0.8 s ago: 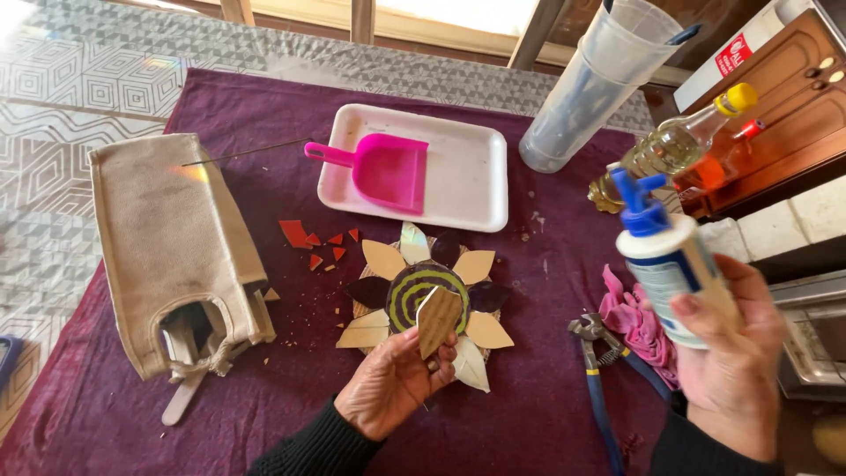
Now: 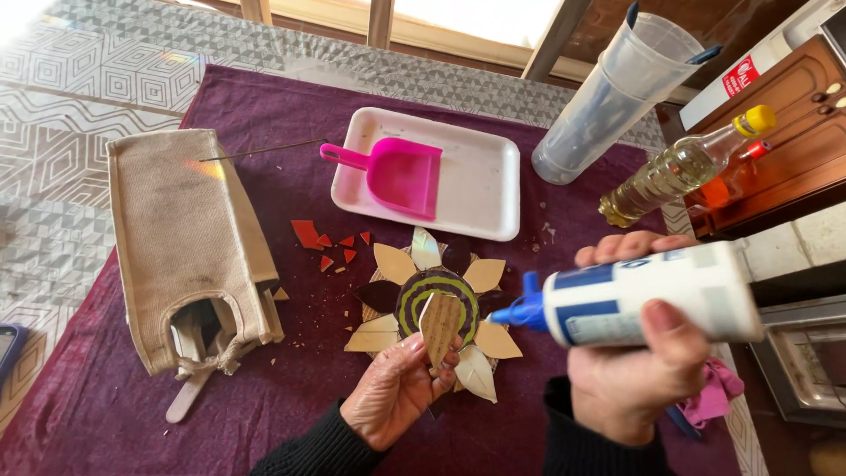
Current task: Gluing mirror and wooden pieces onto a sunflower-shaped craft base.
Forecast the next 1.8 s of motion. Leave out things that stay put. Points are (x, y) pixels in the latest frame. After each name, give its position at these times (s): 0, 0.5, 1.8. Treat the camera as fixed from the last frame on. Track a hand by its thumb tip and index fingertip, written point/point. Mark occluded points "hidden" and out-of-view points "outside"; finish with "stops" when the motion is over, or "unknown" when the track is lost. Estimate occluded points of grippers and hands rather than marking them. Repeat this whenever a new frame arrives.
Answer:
white glue bottle with blue nozzle: (641, 299) (534, 312) (523, 315)
right hand: (658, 306)/(659, 251) (571, 348)/(537, 269) (562, 383)/(529, 271)

